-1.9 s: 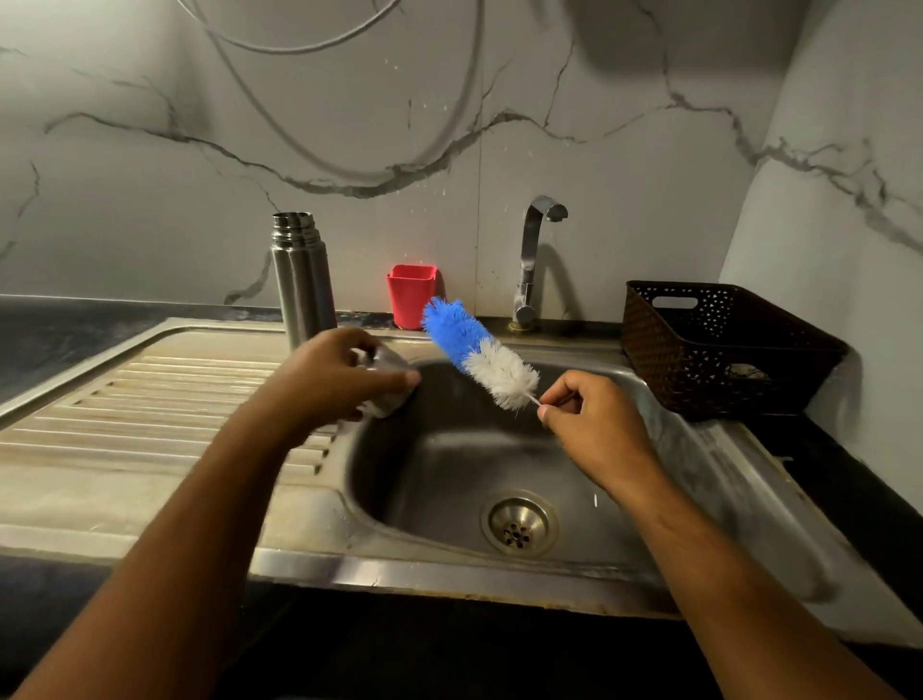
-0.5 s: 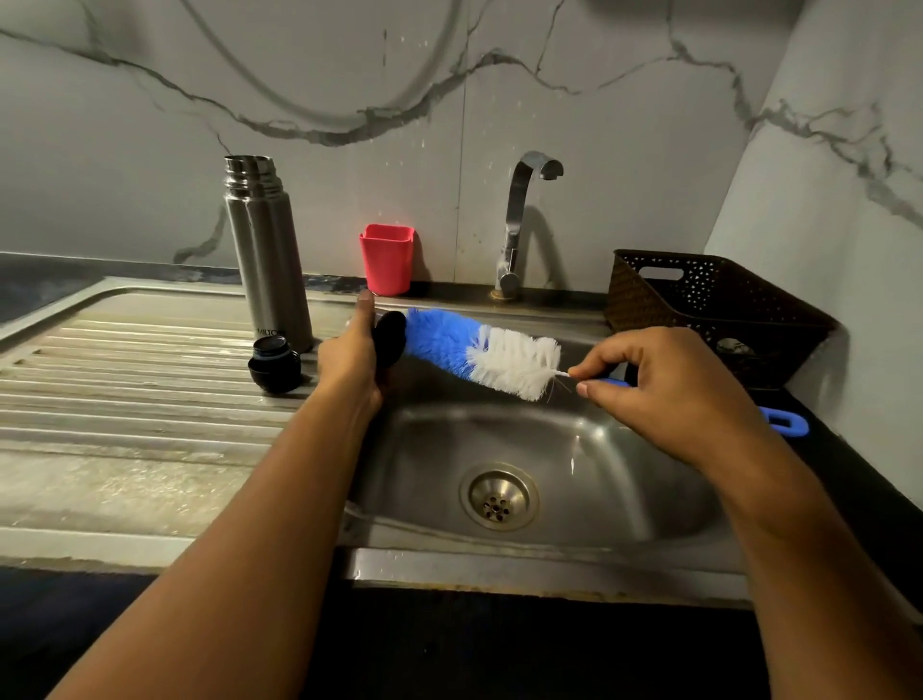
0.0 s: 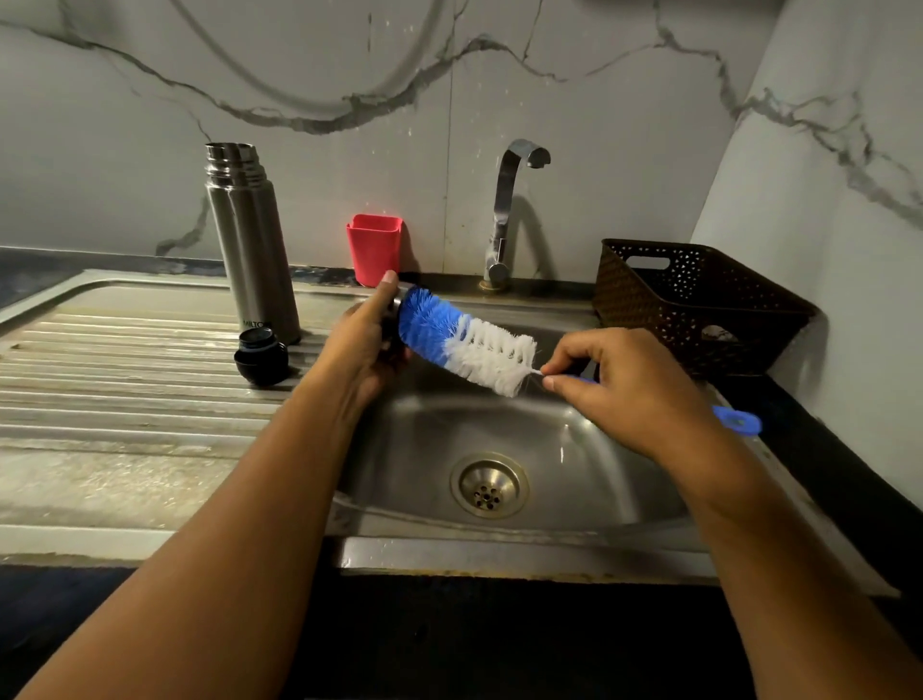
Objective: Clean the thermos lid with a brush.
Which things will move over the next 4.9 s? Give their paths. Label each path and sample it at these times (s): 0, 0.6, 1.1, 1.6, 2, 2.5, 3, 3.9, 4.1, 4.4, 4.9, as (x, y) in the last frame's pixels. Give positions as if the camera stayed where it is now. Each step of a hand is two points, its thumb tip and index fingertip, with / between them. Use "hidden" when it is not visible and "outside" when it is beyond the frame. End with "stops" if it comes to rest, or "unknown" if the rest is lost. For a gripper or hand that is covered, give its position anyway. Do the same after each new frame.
blue and white bottle brush: (492, 357) (492, 334) (490, 356) (482, 350) (499, 336) (491, 349) (486, 357) (470, 335) (478, 342) (471, 354) (475, 320)
steel cup-shaped thermos lid: (392, 318) (390, 310) (398, 306) (402, 289) (392, 320) (406, 286) (393, 289) (387, 262) (386, 291) (392, 294) (371, 282)
left hand: (397, 274)/(407, 306) (390, 276)/(396, 300) (397, 271)/(403, 301) (398, 261)/(407, 296) (405, 266)/(413, 303) (407, 273)/(408, 278) (387, 281)/(390, 262) (387, 267)/(395, 271) (393, 264)/(395, 286) (395, 265)/(396, 290) (377, 266)/(375, 283)
right hand: (547, 383)/(547, 386) (556, 354)/(554, 361) (543, 377)/(526, 396) (523, 379)/(515, 399) (557, 354)/(559, 364) (529, 372)/(517, 397) (519, 373)/(511, 396) (508, 374)/(484, 395) (517, 365)/(517, 376) (504, 373)/(499, 399) (553, 358)/(573, 350)

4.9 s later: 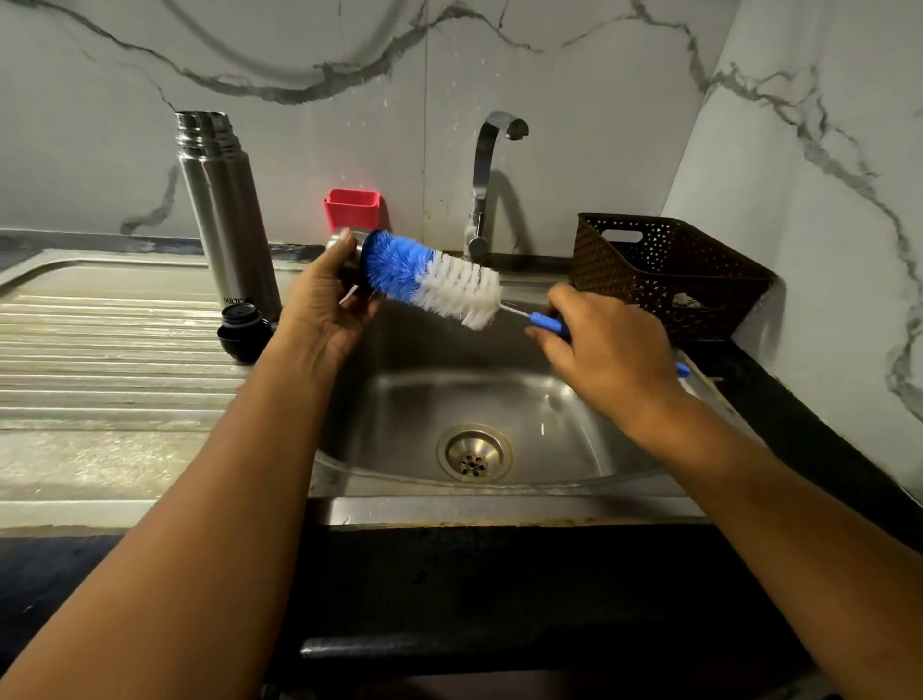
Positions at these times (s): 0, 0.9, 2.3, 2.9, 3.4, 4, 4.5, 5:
blue and white bottle brush: (460, 290) (441, 322) (451, 290) (463, 301) (453, 287) (448, 271) (450, 288) (421, 290)
steel cup-shaped thermos lid: (355, 255) (353, 282) (406, 286) (388, 276) (400, 280) (406, 287) (399, 285) (382, 294)
left hand: (360, 239)/(359, 256) (358, 251)/(366, 270) (407, 260)/(419, 284) (392, 265)/(392, 280) (406, 262)/(415, 283) (380, 257)/(413, 277) (405, 244)/(413, 272) (360, 259)/(398, 271)
right hand: (535, 325)/(554, 317) (511, 348)/(519, 372) (499, 338)/(468, 333) (513, 343)/(482, 335) (500, 325)/(476, 318) (488, 317)/(469, 322) (490, 331)/(464, 333) (465, 347)/(448, 330)

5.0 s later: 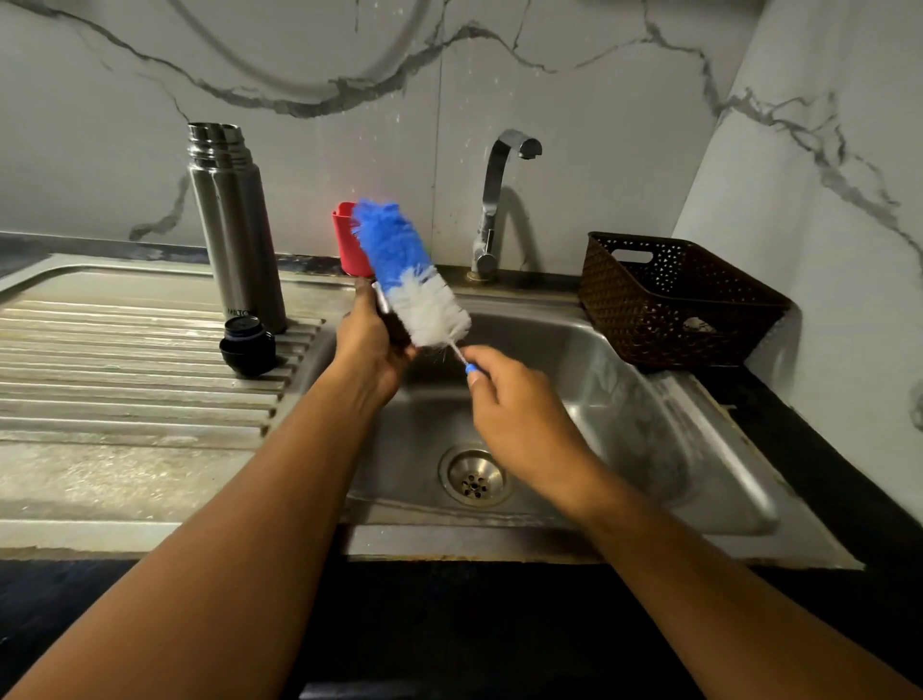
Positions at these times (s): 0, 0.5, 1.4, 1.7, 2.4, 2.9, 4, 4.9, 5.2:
blue and white bottle brush: (428, 309) (463, 298) (457, 310) (460, 314) (470, 303) (457, 301) (452, 342) (437, 328) (442, 330)
steel cup-shaped thermos lid: (388, 310) (413, 303) (406, 301) (408, 301) (422, 292) (410, 279) (402, 321) (370, 303) (374, 315)
left hand: (368, 275)/(405, 287) (401, 276)/(415, 293) (412, 292)/(427, 308) (411, 293)/(423, 307) (405, 286)/(415, 296) (390, 275)/(409, 290) (406, 306)/(419, 322) (362, 299)/(380, 293) (360, 299)/(380, 303)
right hand: (473, 368)/(455, 349) (502, 355)/(481, 341) (498, 364)/(480, 352) (498, 367)/(481, 358) (491, 355)/(466, 350) (475, 361)/(452, 346) (498, 393)/(476, 384) (487, 375)/(456, 369) (488, 373)/(458, 370)

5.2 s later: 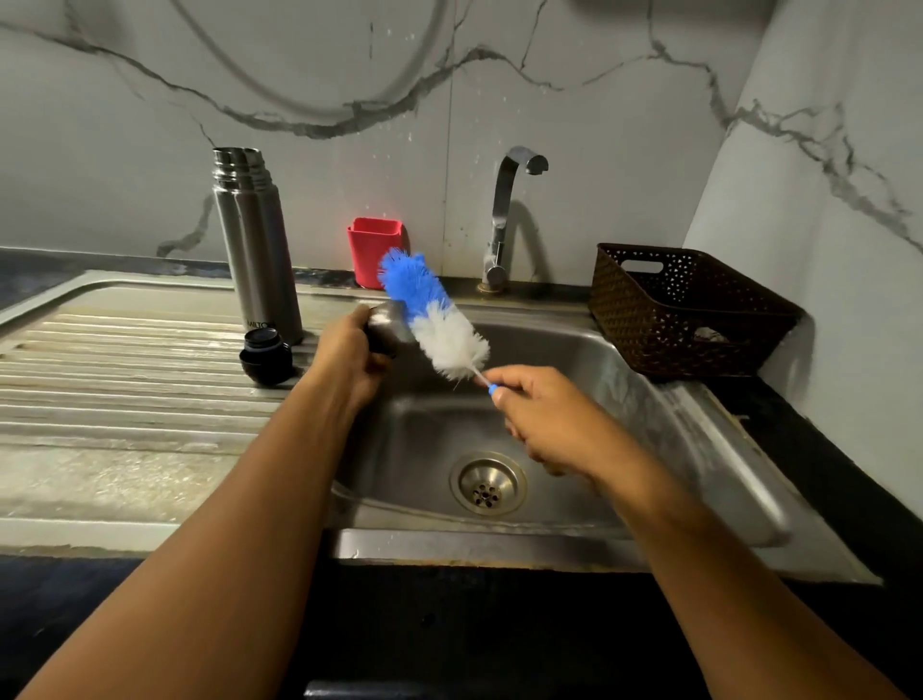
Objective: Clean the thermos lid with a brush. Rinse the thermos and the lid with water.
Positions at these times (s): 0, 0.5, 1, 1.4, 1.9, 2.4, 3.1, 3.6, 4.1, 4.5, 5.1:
blue and white bottle brush: (450, 341) (467, 336) (464, 306) (445, 315) (401, 304) (411, 302) (426, 173) (418, 177) (390, 190) (379, 181) (376, 180)
steel cup-shaped thermos lid: (387, 326) (413, 328) (412, 298) (375, 321) (263, 409) (249, 405) (228, 400) stops
left hand: (373, 311)/(392, 314) (400, 301)/(413, 313) (391, 292)/(403, 299) (369, 301)/(379, 309) (265, 385)/(262, 370) (316, 375)/(293, 351) (378, 278)/(378, 270) (375, 265)/(363, 241) (386, 260)/(363, 244) (391, 259)/(367, 242) (394, 253)/(382, 245)
right hand: (496, 383)/(466, 379) (511, 379)/(485, 370) (503, 357)/(479, 343) (490, 372)/(467, 354) (452, 360)/(429, 341) (461, 358)/(437, 344) (475, 181)/(465, 178) (467, 139)/(460, 145) (415, 145)/(410, 137) (389, 153)/(404, 157) (400, 147)/(396, 138)

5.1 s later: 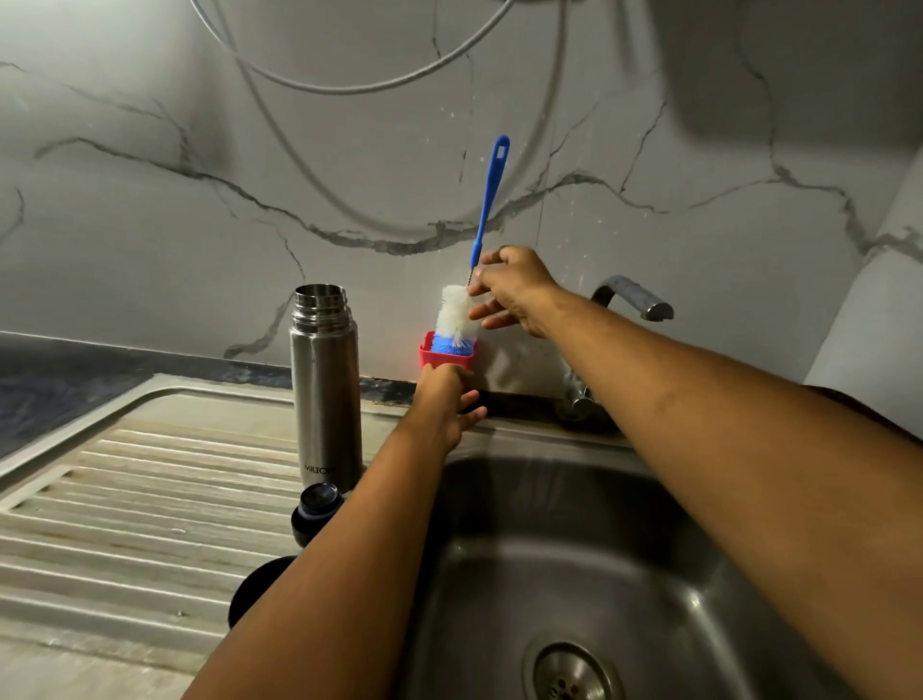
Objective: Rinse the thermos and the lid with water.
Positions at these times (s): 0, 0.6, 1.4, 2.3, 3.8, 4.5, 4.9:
stainless steel thermos bottle: (326, 390) (326, 390) (417, 374) (615, 513) (609, 520) (594, 532) (597, 534)
chrome faucet handle: (580, 403) (580, 403) (580, 403) (581, 398) (594, 421) stops
left hand: (470, 383)/(456, 369) (393, 348)/(405, 343) (389, 297)/(412, 329) (582, 383)/(578, 390) (569, 436)/(590, 463) (563, 437)/(579, 463) (561, 438)/(577, 464)
right hand: (487, 274)/(482, 263) (435, 365)/(440, 347) (390, 362)/(428, 332) (588, 500)/(612, 455) (583, 502)/(629, 461) (570, 516)/(617, 468) (567, 515)/(620, 466)

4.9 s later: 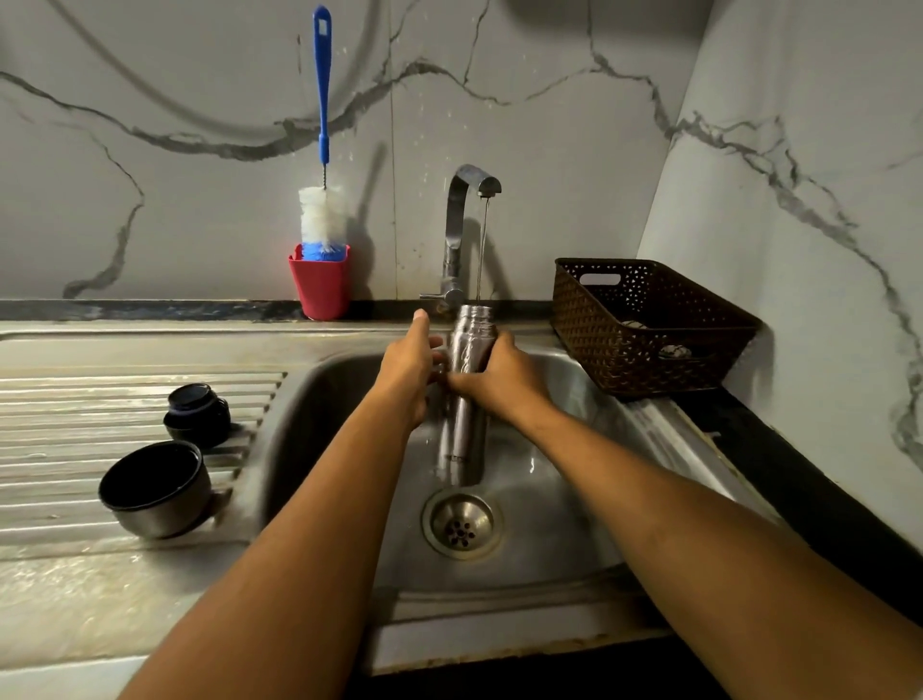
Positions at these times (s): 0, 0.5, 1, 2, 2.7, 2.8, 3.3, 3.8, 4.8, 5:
stainless steel thermos bottle: (467, 395) (442, 408) (469, 348) (474, 372) (489, 363) (486, 360) (488, 376) (488, 376) (484, 354) (489, 356)
left hand: (422, 314)/(445, 340) (419, 311)/(447, 364) (484, 372)/(456, 302) (467, 278)/(481, 320) (494, 260)/(481, 293) (493, 263)/(478, 293) (508, 299)/(470, 288) (486, 271)/(478, 277) (493, 297)/(452, 292) (508, 268)/(475, 295)
right hand: (438, 381)/(484, 339) (453, 364)/(465, 384) (479, 349)/(459, 381) (463, 298)/(449, 332) (488, 287)/(448, 338) (485, 287)/(446, 337) (459, 355)/(479, 321) (456, 353)/(473, 332) (497, 291)/(463, 313) (496, 283)/(459, 312)

